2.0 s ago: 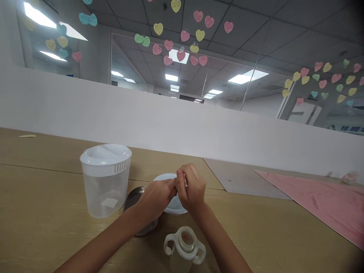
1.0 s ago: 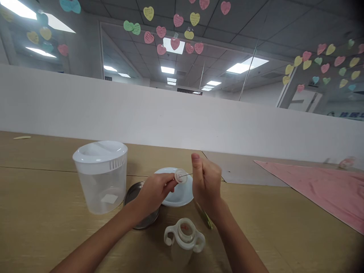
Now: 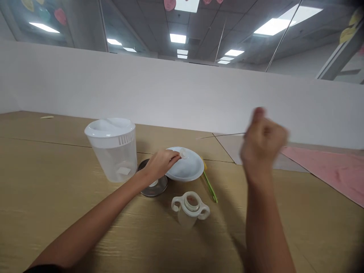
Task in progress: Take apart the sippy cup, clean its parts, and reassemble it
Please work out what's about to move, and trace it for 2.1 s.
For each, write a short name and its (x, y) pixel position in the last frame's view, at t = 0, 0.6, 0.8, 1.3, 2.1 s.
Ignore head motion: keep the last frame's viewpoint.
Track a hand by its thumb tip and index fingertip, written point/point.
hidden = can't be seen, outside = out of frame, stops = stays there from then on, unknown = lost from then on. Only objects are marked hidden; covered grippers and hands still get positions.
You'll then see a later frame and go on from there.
thin wire straw brush: (201, 156) (195, 160) (193, 161) (190, 163) (185, 166)
left hand: (179, 157)/(177, 162) (184, 161)/(177, 167) (184, 162)/(178, 167) (181, 156)/(178, 165) (169, 166)/(165, 165)

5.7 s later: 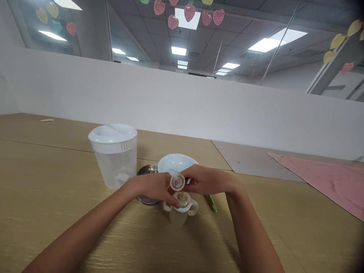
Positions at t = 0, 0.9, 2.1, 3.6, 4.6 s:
clear straw with round valve disc: (177, 183) (179, 195) (180, 196) (180, 196) hidden
white screw collar with nipple: hidden (151, 187) (179, 162) (190, 173) (183, 197)
left hand: (180, 207)/(172, 198) (153, 185)/(149, 180) (172, 161)/(173, 160) (181, 214)/(186, 193) (177, 215)/(183, 199)
right hand: (184, 189)/(179, 195) (188, 193)/(185, 190) (173, 172)/(169, 161) (182, 183)/(183, 172) (187, 190)/(183, 192)

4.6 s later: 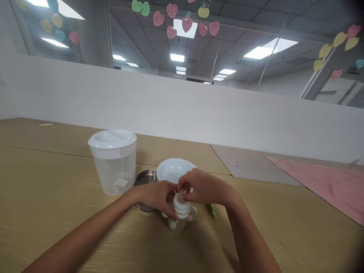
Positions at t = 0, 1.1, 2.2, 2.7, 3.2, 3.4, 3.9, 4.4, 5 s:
sippy cup body with two handles: (180, 217) (179, 221) (180, 222) (181, 223) (180, 227) (181, 227) (181, 226) (181, 228) (178, 231)
white screw collar with nipple: (182, 202) (182, 207) (182, 207) (183, 207) (183, 211) (184, 211) (184, 211) (185, 212) (183, 218)
left hand: (176, 222)/(182, 205) (180, 235)/(184, 208) (180, 236)/(185, 210) (180, 238)/(186, 213) (180, 239)/(186, 214) (180, 240)/(186, 214) (183, 241)/(189, 214) (181, 243)/(187, 216) (180, 241)/(185, 214)
right hand: (187, 195)/(182, 198) (187, 221)/(188, 202) (189, 217)/(187, 201) (191, 214)/(181, 200) (190, 218)/(186, 200) (193, 217)/(185, 204) (185, 223)/(182, 202) (194, 225)/(189, 208) (187, 237)/(188, 229)

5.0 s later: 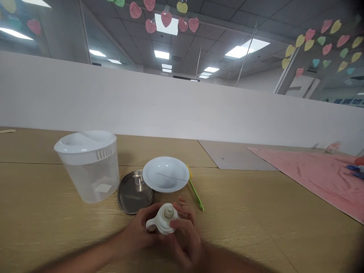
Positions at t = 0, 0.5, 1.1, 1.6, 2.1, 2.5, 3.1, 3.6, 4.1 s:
sippy cup body with two handles: (163, 229) (165, 223) stops
white screw collar with nipple: (168, 215) (168, 207) (168, 210) (169, 208) stops
right hand: (173, 234)/(172, 226) (179, 222)/(174, 198) (173, 225)/(169, 201) (171, 222)/(172, 202) (168, 225)/(170, 205) (169, 226)/(171, 204) (173, 225)/(173, 204) (174, 160)/(172, 160) (163, 180)/(163, 178)

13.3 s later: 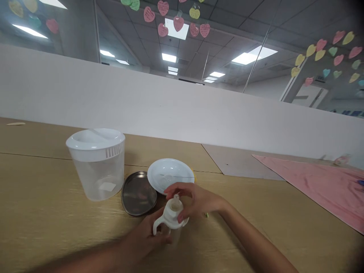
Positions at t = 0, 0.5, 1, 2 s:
white screw collar with nipple: (175, 209) (179, 214) (181, 197) (178, 213)
right hand: (180, 222)/(167, 194) (187, 235)/(162, 206) (183, 218)/(170, 192) (185, 240)/(164, 208)

